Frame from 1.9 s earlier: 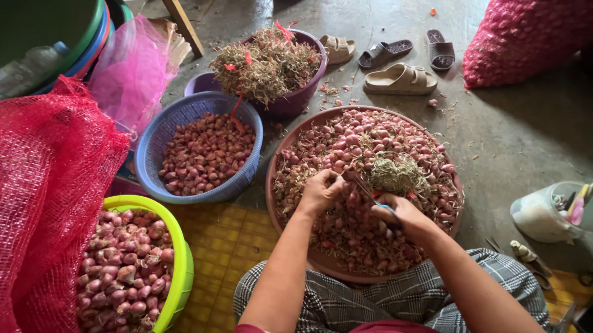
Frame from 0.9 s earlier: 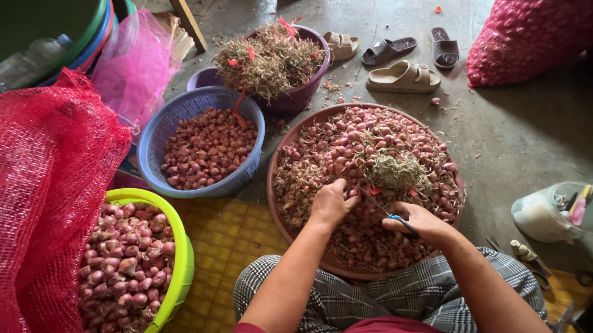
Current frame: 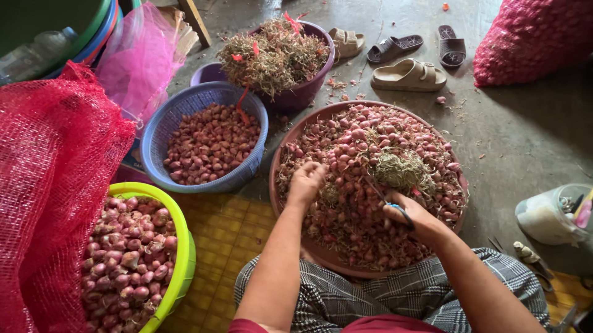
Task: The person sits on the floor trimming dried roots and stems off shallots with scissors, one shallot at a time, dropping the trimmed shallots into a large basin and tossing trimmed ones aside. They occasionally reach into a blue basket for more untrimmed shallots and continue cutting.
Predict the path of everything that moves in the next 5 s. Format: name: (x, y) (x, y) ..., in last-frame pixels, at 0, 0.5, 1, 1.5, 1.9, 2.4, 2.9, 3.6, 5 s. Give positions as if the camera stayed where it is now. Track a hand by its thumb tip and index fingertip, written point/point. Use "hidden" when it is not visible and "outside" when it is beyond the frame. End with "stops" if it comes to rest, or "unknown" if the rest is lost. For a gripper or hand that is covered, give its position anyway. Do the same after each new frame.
scissors with blue and black handles: (387, 203) (366, 198) (387, 202) (389, 193) (378, 190) (372, 182) (379, 193) (374, 186) (400, 192)
left hand: (326, 166)/(325, 171) (343, 186)/(341, 184) (278, 144)/(275, 140) (351, 163)/(349, 151) (355, 164)/(349, 160) (352, 164)/(348, 164) (353, 167)/(345, 160) (348, 163)/(344, 159) (362, 155)/(363, 157)
right hand: (384, 209)/(380, 207) (360, 206)/(367, 206) (376, 207)/(379, 206) (380, 198)/(383, 200) (371, 191)/(374, 199) (364, 184)/(366, 189) (372, 195)/(374, 202) (366, 190)/(370, 194) (401, 190)/(398, 201)

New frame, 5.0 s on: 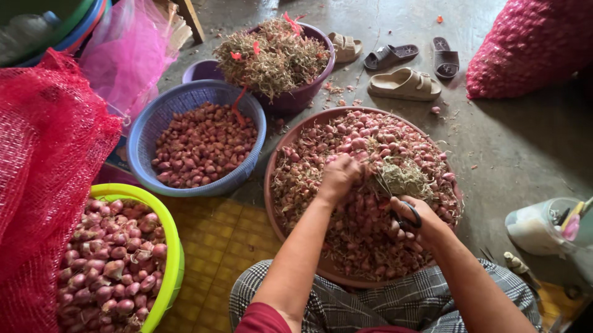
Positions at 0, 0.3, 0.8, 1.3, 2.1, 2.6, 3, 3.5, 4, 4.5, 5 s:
scissors with blue and black handles: (394, 200) (387, 203) (369, 196) (369, 195) (377, 204) (390, 204) (386, 205) (389, 208) (385, 204) (368, 194) (379, 197)
left hand: (358, 162)/(358, 164) (346, 164)/(349, 168) (349, 174)/(343, 170) (348, 178)/(345, 176) (355, 195)/(357, 187) (354, 181)/(350, 171) (354, 184)/(353, 168) (343, 171)/(341, 160) (353, 170)/(351, 159) (351, 177)/(350, 173) (317, 163)/(316, 156)
right hand: (395, 198)/(391, 208) (383, 205)/(384, 212) (361, 199)/(366, 205) (361, 201)/(365, 205) (366, 216)/(377, 209) (380, 212)/(387, 207) (380, 209)/(380, 214) (385, 209)/(382, 216) (380, 207)/(378, 212) (362, 199)/(365, 206) (371, 200)/(372, 204)

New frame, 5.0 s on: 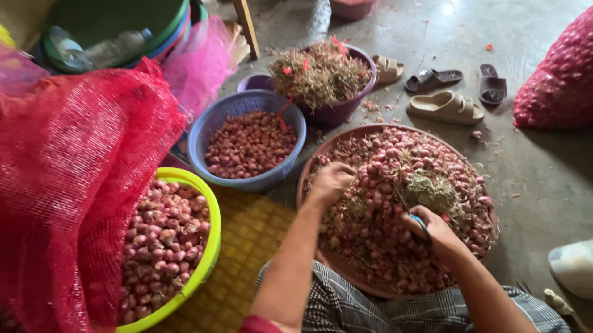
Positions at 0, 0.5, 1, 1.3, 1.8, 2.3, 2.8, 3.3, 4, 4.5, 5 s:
scissors with blue and black handles: (410, 215) (407, 214) (420, 219) (454, 220) (534, 230) (476, 213) (448, 151) (419, 179) (422, 228) (423, 232) (406, 215)
tied bunch of shallots with dried stems: (420, 187) (420, 187) (420, 187) (420, 187) (420, 187) (420, 187) (418, 186) (404, 182) (410, 187) (423, 188) (423, 188)
left hand: (350, 175)/(351, 169) (344, 162)/(331, 144) (392, 176)/(384, 162) (422, 177)/(415, 162) (502, 184)/(489, 172) (405, 169)/(399, 163) (376, 184)/(375, 180) (368, 202)/(366, 196) (393, 208)/(390, 193) (392, 183)/(391, 178) (391, 195)/(387, 193)
right hand: (401, 217)/(403, 221) (398, 218)/(399, 220) (411, 223)/(411, 221) (441, 221)/(438, 214) (516, 234)/(512, 224) (457, 213)/(465, 205) (434, 155)/(459, 142) (414, 185)/(419, 163) (423, 230)/(426, 203) (416, 236)/(419, 235) (399, 217)/(403, 220)

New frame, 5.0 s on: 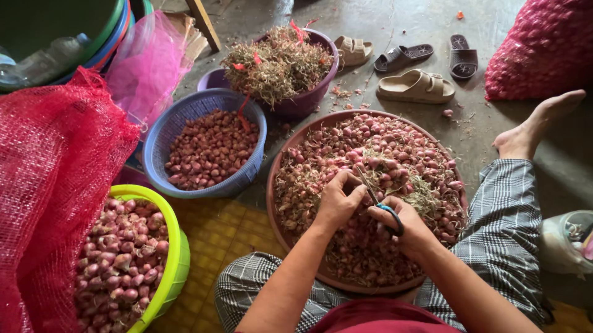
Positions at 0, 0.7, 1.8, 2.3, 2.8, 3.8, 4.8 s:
scissors with blue and black handles: (380, 204) (390, 226) (399, 215) (413, 201) (390, 194) (410, 217) (381, 222)
left hand: (363, 186)/(359, 184) (369, 197)/(361, 191) (366, 209)/(365, 203) (380, 208)/(379, 204) (370, 201)/(369, 199) (361, 205)/(355, 195) (357, 208)/(355, 200)
right hand: (372, 207)/(377, 209) (388, 229)/(389, 233) (384, 224)/(383, 209) (394, 211)/(399, 184) (376, 198)/(376, 176) (397, 224)/(399, 218) (373, 231)/(381, 231)

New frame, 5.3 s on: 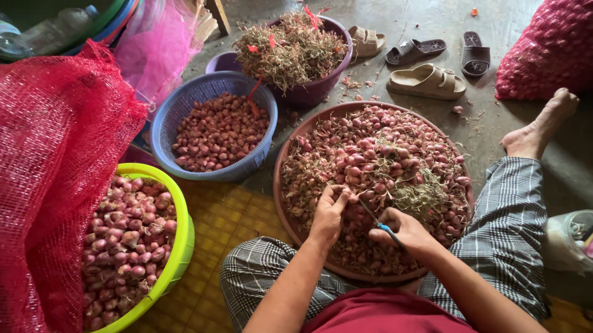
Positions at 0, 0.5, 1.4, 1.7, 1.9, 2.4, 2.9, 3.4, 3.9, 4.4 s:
scissors with blue and black handles: (380, 224) (390, 215) (401, 214) (393, 227) (378, 227) (379, 217) (404, 212) (391, 232) (380, 222) (393, 226)
left hand: (346, 192)/(348, 188) (349, 172)/(347, 166) (361, 187)/(357, 183) (354, 187)/(353, 184) (348, 193)/(347, 188) (352, 196)/(351, 191) (342, 176)/(342, 172) (352, 196)/(347, 189) (352, 205)/(350, 203) (359, 194)/(350, 188)
right hand: (373, 234)/(380, 229) (382, 217)/(384, 220) (394, 217)/(396, 217) (387, 233)/(389, 233) (372, 233)/(376, 235) (371, 226)/(378, 223) (396, 218)/(398, 213) (383, 240)/(388, 239) (372, 232)/(381, 228) (388, 230)/(388, 233)

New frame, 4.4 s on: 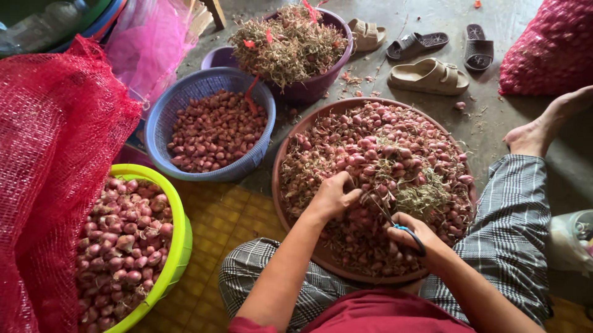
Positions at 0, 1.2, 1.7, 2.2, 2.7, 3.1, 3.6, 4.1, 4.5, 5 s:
scissors with blue and black handles: (394, 224) (382, 222) (374, 210) (377, 219) (392, 218) (394, 229) (384, 222) (407, 241) (390, 232) (386, 222)
left hand: (360, 192)/(350, 186) (357, 189)/(354, 186) (358, 191)/(356, 189) (351, 194)/(349, 192) (342, 192)/(341, 192) (354, 202)/(350, 199) (346, 205)/(345, 205) (369, 218)/(362, 207) (369, 221)/(362, 211) (356, 211)/(358, 204)
right hand: (388, 229)/(388, 231) (380, 219)/(375, 227) (376, 212)/(371, 218) (368, 225)/(370, 220) (380, 222)/(384, 218) (387, 238)/(391, 236) (377, 233)/(382, 226) (404, 249)/(401, 242) (385, 240)/(388, 232) (380, 231)/(383, 225)

